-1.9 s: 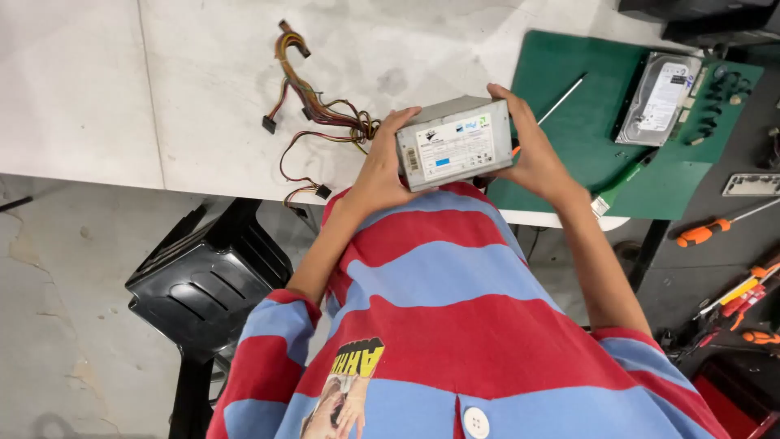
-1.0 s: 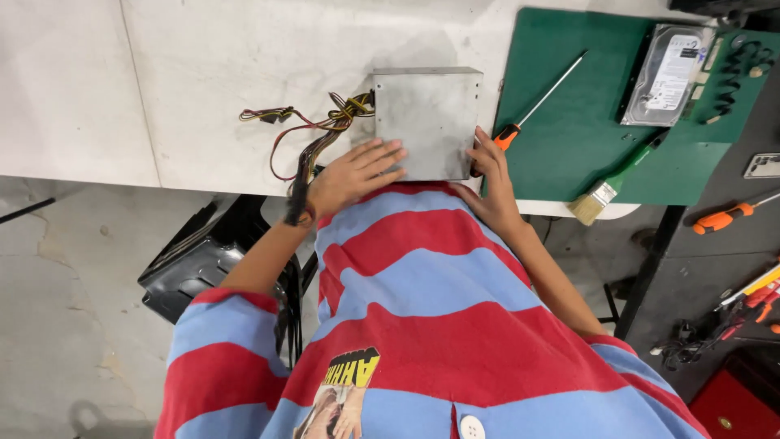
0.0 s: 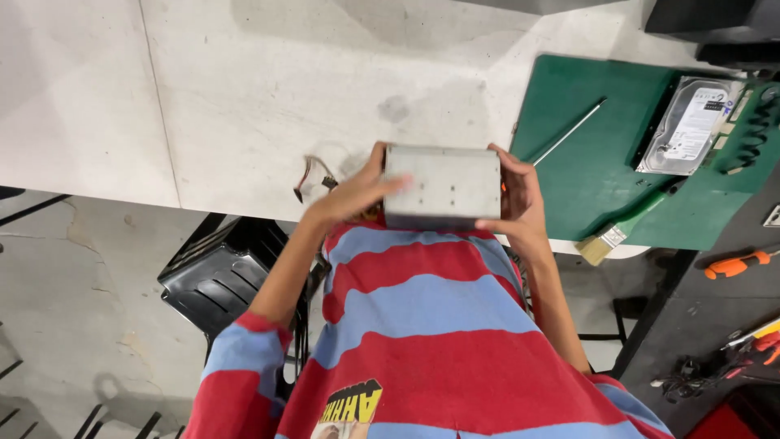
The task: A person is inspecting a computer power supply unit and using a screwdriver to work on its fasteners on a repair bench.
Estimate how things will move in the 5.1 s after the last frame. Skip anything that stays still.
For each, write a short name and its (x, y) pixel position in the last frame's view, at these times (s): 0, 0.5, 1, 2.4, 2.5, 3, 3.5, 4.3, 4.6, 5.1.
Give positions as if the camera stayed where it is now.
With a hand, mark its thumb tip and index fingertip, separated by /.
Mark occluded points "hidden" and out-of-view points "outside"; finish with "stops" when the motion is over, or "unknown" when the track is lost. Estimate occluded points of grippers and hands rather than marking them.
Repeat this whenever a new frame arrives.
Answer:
grey metal power supply unit with cables: (442, 187) (441, 216) (436, 219) (433, 218) (432, 216) (434, 212) (429, 202) (429, 207) (427, 209) (432, 215)
left hand: (418, 183)/(408, 145) (414, 205)/(410, 179) (409, 205)/(405, 180) (415, 202)/(400, 170) (415, 199)/(390, 172) (420, 204)/(387, 166) (425, 226)/(389, 154) (372, 176)/(392, 156) (374, 177)/(401, 168) (377, 170)/(404, 166)
right hand: (469, 226)/(500, 163) (491, 206)/(493, 190) (469, 208)/(475, 189) (452, 197)/(447, 184) (458, 206)/(460, 179) (461, 207)/(474, 180) (450, 217)/(464, 157) (455, 229)/(488, 201) (451, 230)/(499, 199) (455, 241)/(499, 247)

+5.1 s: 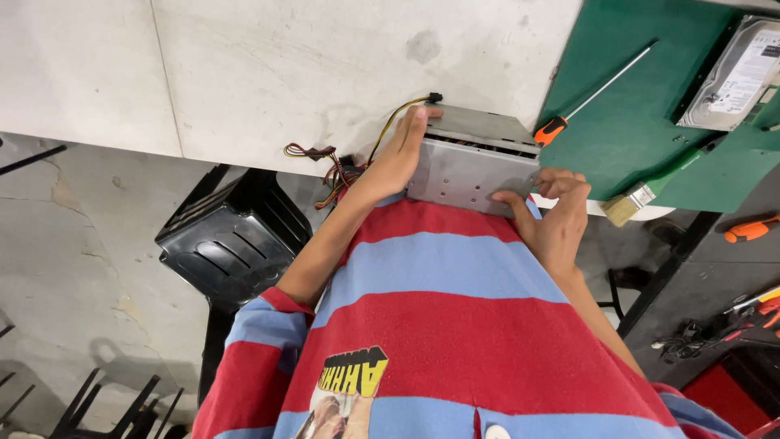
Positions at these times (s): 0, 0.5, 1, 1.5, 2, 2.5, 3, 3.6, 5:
grey metal power supply unit with cables: (474, 162) (487, 161) (484, 164) (487, 165) (490, 165) (488, 161) (488, 162) (489, 161) (480, 161)
left hand: (419, 108)/(443, 108) (468, 162)/(456, 113) (462, 161)/(456, 111) (431, 132)/(451, 106) (440, 128)/(461, 110) (467, 154)/(448, 112) (467, 153)/(443, 104) (446, 184)/(438, 144) (447, 168)/(429, 141)
right hand: (494, 192)/(547, 197) (509, 184)/(566, 174) (519, 168)/(531, 136) (524, 187)/(553, 175) (526, 188)/(554, 176) (528, 163)/(552, 159) (518, 162)/(540, 135) (513, 183)/(565, 144) (509, 182)/(556, 148)

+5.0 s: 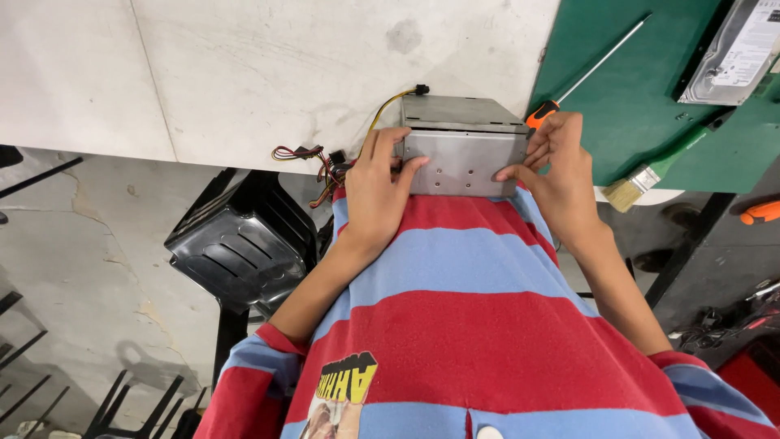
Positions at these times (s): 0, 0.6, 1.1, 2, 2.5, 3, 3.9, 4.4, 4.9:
grey metal power supply unit with cables: (463, 149) (459, 152) (461, 150) (459, 149) (458, 153) (457, 153) (455, 146) (466, 99) (443, 74)
left hand: (429, 158)/(409, 131) (418, 164)/(400, 114) (420, 157)/(406, 116) (418, 154)/(406, 117) (414, 158)/(406, 118) (415, 156)/(406, 120) (414, 139)/(410, 112) (377, 75)/(371, 32) (410, 103)/(374, 83)
right hand: (496, 170)/(541, 131) (494, 176)/(537, 131) (493, 173)/(539, 105) (502, 143)/(508, 118) (496, 159)/(508, 123) (497, 152)/(503, 122) (479, 199)/(505, 101) (517, 103)/(529, 52) (496, 104)/(495, 80)

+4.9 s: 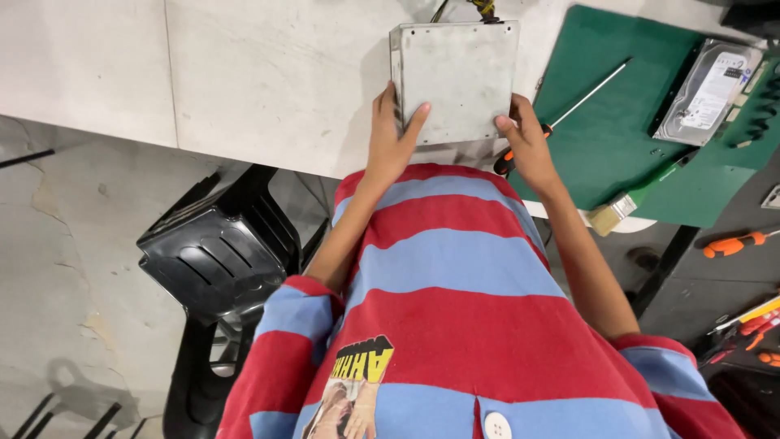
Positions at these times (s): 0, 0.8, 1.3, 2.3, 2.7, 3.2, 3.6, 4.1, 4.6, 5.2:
grey metal power supply unit with cables: (456, 83) (467, 82) (455, 90) (455, 91) (452, 84) (439, 96) (437, 103) (454, 113) (445, 106) (448, 108)
left hand: (427, 103)/(391, 85) (467, 94)/(405, 84) (466, 111)/(390, 28) (437, 135)/(409, 60) (409, 100)/(387, 53) (418, 128)/(389, 114) (419, 116)/(392, 118) (408, 110)/(392, 116) (394, 90)/(382, 104) (406, 98)/(382, 119)
right hand: (500, 116)/(500, 96) (465, 140)/(528, 68) (457, 165)/(432, 33) (421, 146)/(412, 143) (428, 137)/(412, 143) (448, 123)/(497, 43) (454, 79)/(481, 70) (464, 114)/(506, 91) (482, 114)/(508, 105) (482, 134)/(479, 124)

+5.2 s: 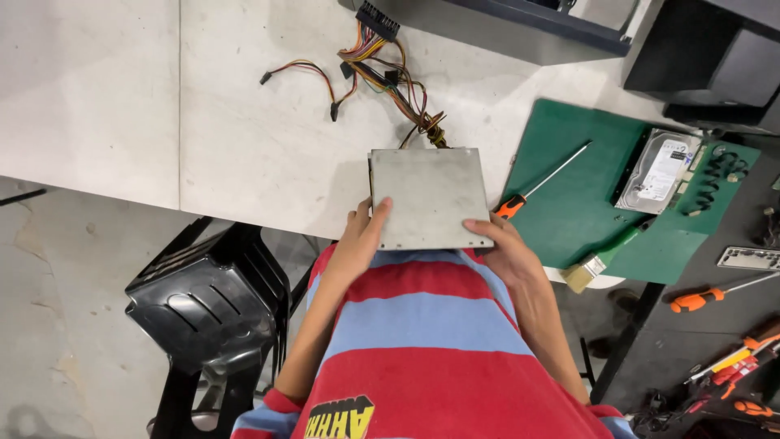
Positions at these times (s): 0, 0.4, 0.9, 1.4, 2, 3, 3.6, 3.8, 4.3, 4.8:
grey metal power supply unit with cables: (429, 199) (432, 216) (430, 206) (431, 206) (436, 199) (439, 191) (455, 177) (452, 183) (478, 183) (463, 181)
left hand: (392, 197)/(371, 202) (397, 235)/(381, 212) (398, 215)/(379, 185) (400, 212)/(380, 180) (406, 205)/(382, 176) (400, 191)/(384, 172) (429, 182)/(387, 160) (424, 189)/(386, 169) (469, 234)/(418, 173) (464, 229)/(419, 171)
right hand: (459, 224)/(458, 208) (477, 235)/(470, 206) (474, 226)/(473, 188) (476, 222)/(470, 186) (476, 206)/(468, 178) (480, 183)/(481, 168) (498, 197)/(497, 183) (494, 201)/(494, 186) (496, 206)/(498, 191) (504, 197)/(515, 179)

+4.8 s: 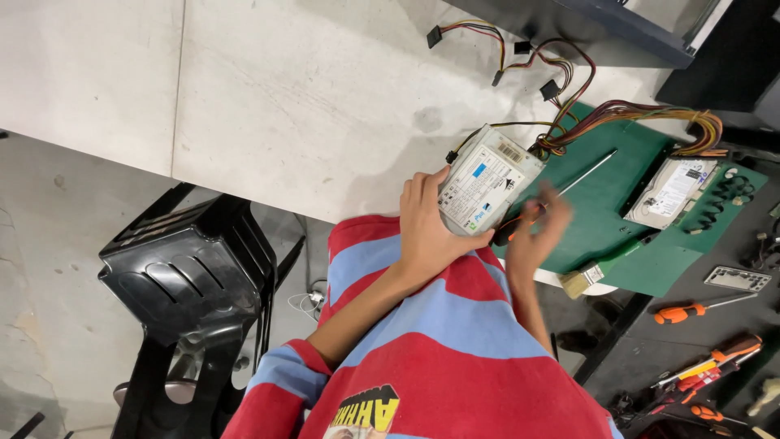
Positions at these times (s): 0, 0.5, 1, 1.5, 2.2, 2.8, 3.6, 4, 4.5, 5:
grey metal power supply unit with cables: (487, 180) (461, 181) (449, 190) (453, 202) (452, 219) (464, 192) stops
long screwdriver with orange and black handle: (556, 196) (556, 196) (556, 196) (556, 196) (556, 196) (552, 196) (532, 276) (544, 308) (547, 321) (575, 304)
left hand: (489, 234)/(448, 167) (446, 218)/(412, 156) (413, 219)/(390, 174) (441, 209)/(407, 167) (423, 223)/(411, 174) (464, 219)/(474, 177) (503, 240)/(520, 215) (634, 247)/(647, 238) (630, 229)/(636, 228) (670, 261)/(663, 258)
right hand: (530, 202)/(544, 184) (464, 93)/(440, 109) (553, 197)/(537, 185) (541, 193)/(500, 194) (537, 141)/(497, 120) (550, 209)/(571, 201) (526, 310)/(532, 300) (545, 338)/(554, 331) (551, 351)/(558, 346) (588, 366)/(613, 354)

